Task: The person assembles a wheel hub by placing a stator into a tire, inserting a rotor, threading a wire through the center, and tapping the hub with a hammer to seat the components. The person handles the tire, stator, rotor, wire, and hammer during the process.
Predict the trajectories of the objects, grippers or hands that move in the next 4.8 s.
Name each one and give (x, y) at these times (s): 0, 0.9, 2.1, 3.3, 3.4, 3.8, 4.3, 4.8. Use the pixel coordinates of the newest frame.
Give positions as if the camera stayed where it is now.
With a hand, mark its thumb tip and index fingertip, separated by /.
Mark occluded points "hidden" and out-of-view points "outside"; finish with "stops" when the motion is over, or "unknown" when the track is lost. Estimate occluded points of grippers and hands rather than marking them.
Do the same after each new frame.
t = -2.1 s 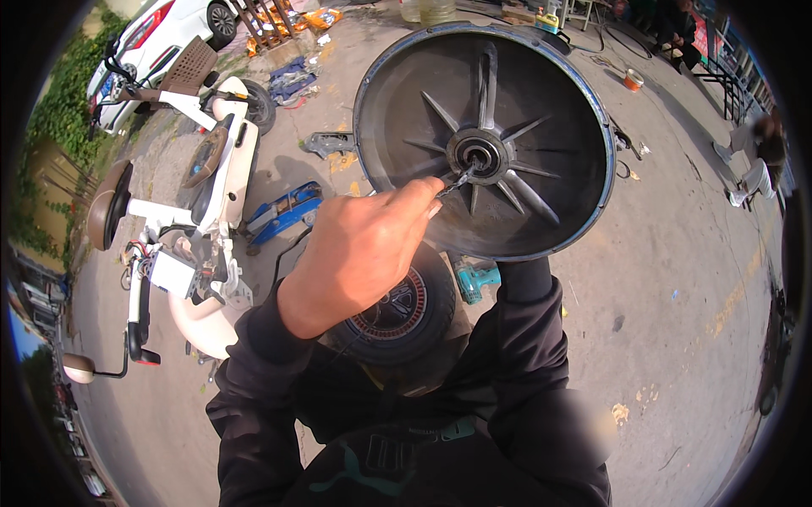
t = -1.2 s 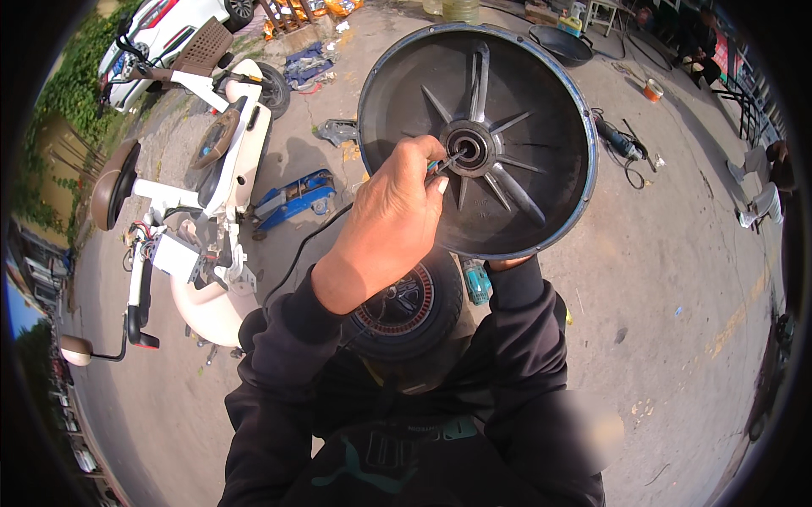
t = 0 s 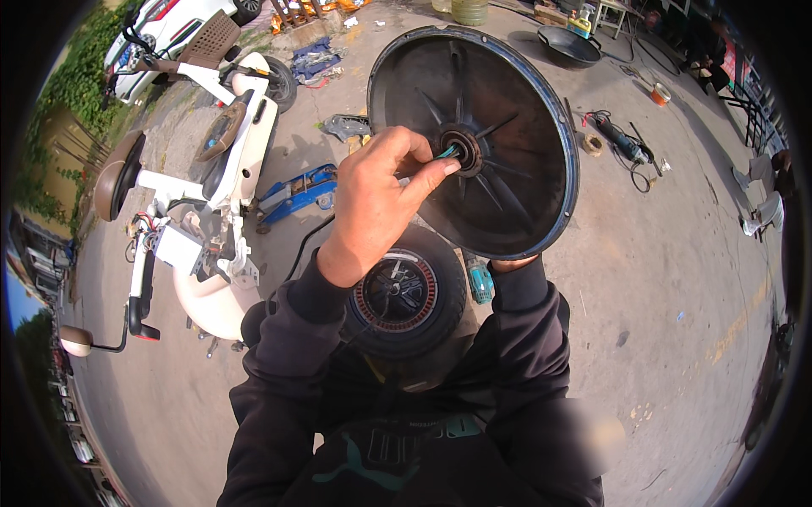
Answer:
black hub motor cover with sprocket: (469, 144) (459, 147) (487, 141) (491, 137) (493, 137) (487, 138) (473, 141) (458, 148)
black motor cable: (307, 237) (303, 263) (463, 162) (457, 160) (459, 158) (455, 156) (439, 157) (428, 157)
left hand: (437, 163)/(421, 156) (426, 171)/(426, 160) (444, 173)/(445, 165) (444, 164)/(440, 160) (446, 166)/(441, 159) (438, 157)/(437, 156) (431, 166)/(420, 160) (413, 165)/(411, 154)
right hand: (471, 165)/(480, 118) (469, 174)/(475, 133) (537, 169)/(495, 140) (527, 169)/(493, 144) (526, 170)/(491, 146) (520, 165)/(487, 143) (506, 162)/(477, 141) (487, 160)/(462, 142)

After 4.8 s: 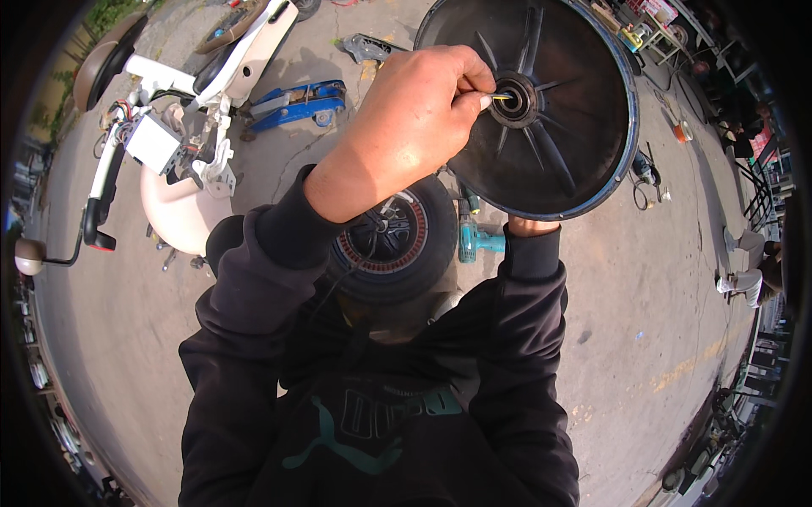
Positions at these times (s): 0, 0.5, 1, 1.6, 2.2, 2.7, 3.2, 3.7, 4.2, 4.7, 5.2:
black hub motor cover with sprocket: (524, 100) (401, 104) (370, 115) (365, 121) (396, 91) (438, 78) (423, 85) (405, 97) (426, 140) (478, 107) (452, 162)
black motor cable: (500, 96) (529, 88) (509, 116) (510, 143) (533, 173) (550, 173) (550, 170) (540, 125) (536, 88) (599, 107) (571, 83)
left hand: (480, 98)/(481, 86) (405, 122)/(411, 109) (336, 125)/(352, 111) (334, 127)/(354, 114) (349, 119)/(372, 106) (366, 117)/(393, 104) (358, 98)/(387, 86) (369, 113)/(403, 102) (389, 139)/(426, 128) (468, 205)/(423, 86) (476, 154)/(492, 87)
right hand: (554, 124)/(527, 96) (448, 104)/(519, 53) (389, 164)/(517, 51) (388, 178)/(516, 43) (406, 159)/(544, 54) (435, 115)/(579, 83) (430, 148)/(555, 69) (468, 134)/(515, 55) (527, 72)/(494, 94) (592, 90)/(556, 98) (539, 50)/(557, 83)

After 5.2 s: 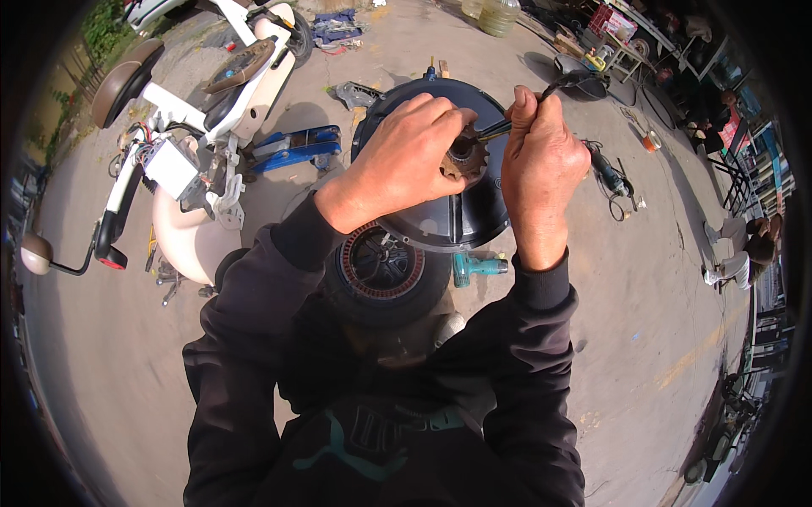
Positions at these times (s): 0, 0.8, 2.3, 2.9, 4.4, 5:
black hub motor cover with sprocket: (447, 177) (408, 210) (391, 248) (378, 251) stops
black motor cable: (527, 108) (471, 91) (481, 248) (453, 230) (437, 230) (456, 238)
left hand: (464, 170)/(471, 119) (426, 187)/(425, 144) (425, 258)/(423, 243) (405, 258)/(391, 228) (380, 279)/(374, 248) (383, 268)/(383, 238)
right hand: (502, 88)/(517, 110) (665, 25)/(648, 21) (489, 236)/(495, 256) (403, 247)/(410, 234) (396, 245)/(387, 256) (428, 234)/(407, 247)

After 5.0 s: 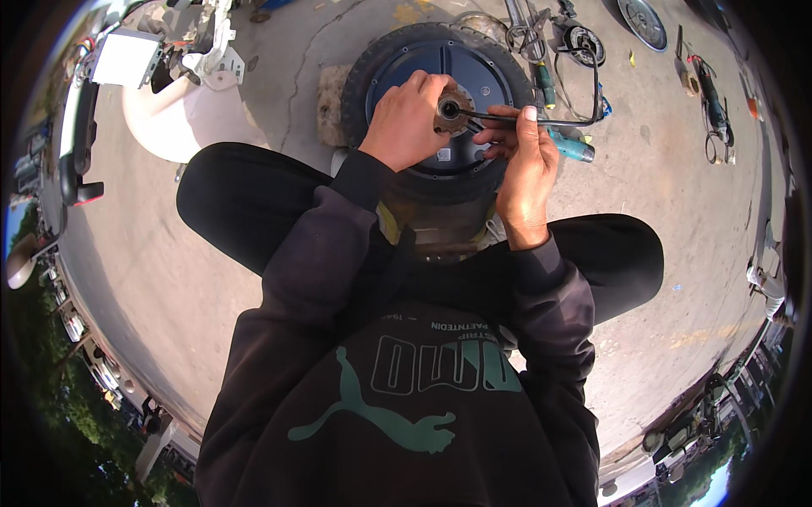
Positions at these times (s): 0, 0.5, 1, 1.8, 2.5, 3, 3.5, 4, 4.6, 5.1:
black motor cable: (565, 123) (526, 56) (561, 74) (565, 188) (564, 119) (579, 99) (582, 89) (566, 82) (569, 118) (523, 45)
left hand: (443, 129)/(449, 89) (443, 118)/(432, 78) (445, 131)/(450, 85) (447, 134)/(435, 91) (454, 123)/(431, 78) (446, 131)/(437, 85) (446, 132)/(437, 87) (451, 135)/(441, 82) (440, 129)/(457, 94) (448, 135)/(454, 92)
right hand: (526, 106)/(486, 112) (474, 48)/(442, 62) (522, 63)/(483, 79) (447, 174)/(439, 151) (470, 107)/(447, 99) (527, 85)/(495, 86) (554, 82)/(516, 89) (501, 108)/(472, 120) (461, 166)/(449, 140) (480, 88)/(488, 71)

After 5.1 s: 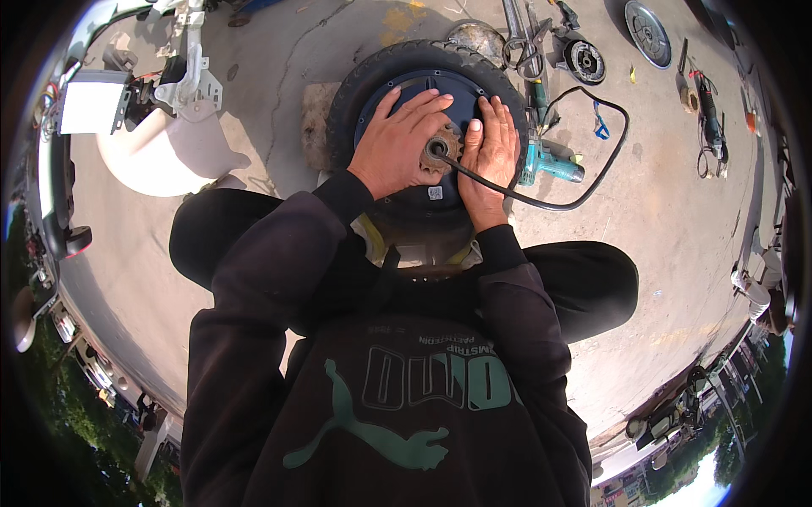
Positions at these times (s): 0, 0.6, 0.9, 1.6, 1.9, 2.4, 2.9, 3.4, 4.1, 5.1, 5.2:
black hub motor cover with sprocket: (438, 139) (437, 141) (435, 135) (427, 134) (424, 129) (425, 133) (430, 129) (430, 136) stops
left hand: (438, 168)/(446, 125) (433, 166)/(448, 121) (431, 162)/(447, 111) (392, 142)/(380, 91) (395, 189)/(359, 136) (392, 181)/(360, 135) (385, 181)/(368, 128) (379, 188)/(358, 132) (444, 152)/(425, 123) (420, 36)/outside (423, 43)/outside
right hand: (474, 122)/(483, 100) (473, 125)/(480, 99) (466, 123)/(475, 100) (437, 153)/(466, 103) (420, 145)/(441, 103) (421, 143)/(437, 106) (420, 147)/(438, 106) (629, 203)/(631, 198) (549, 202)/(547, 201) (608, 68)/(624, 59) (596, 43)/(613, 35)

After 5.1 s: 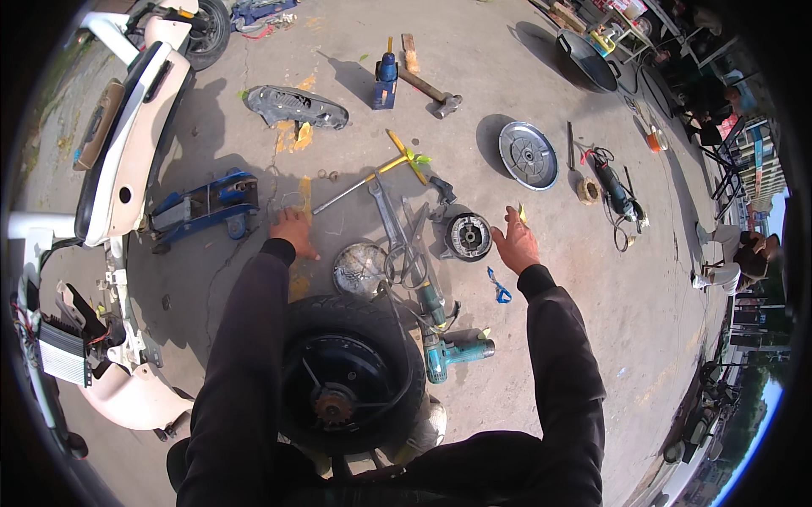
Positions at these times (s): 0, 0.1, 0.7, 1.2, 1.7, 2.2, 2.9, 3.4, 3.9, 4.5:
wooden-handled hammer: (433, 93) (433, 93) (436, 93) (452, 135) (471, 169) (498, 149) (526, 400) (516, 418) (513, 414) (499, 409)
left hand: (317, 258)/(300, 214) (321, 262)/(296, 210) (325, 275)/(297, 219) (320, 271)/(291, 214) (317, 263)/(289, 208) (320, 265)/(293, 210) (472, 385)/(471, 367) (362, 439)/(360, 427) (362, 456)/(356, 448) (356, 469)/(356, 465)
right hand: (495, 228)/(510, 208) (479, 205)/(495, 183) (438, 122)/(443, 108) (453, 175)/(460, 165) (460, 184)/(467, 177) (481, 169)/(494, 166) (521, 389)/(522, 391) (512, 424)/(516, 425) (512, 430)/(513, 431) (496, 416)/(496, 418)

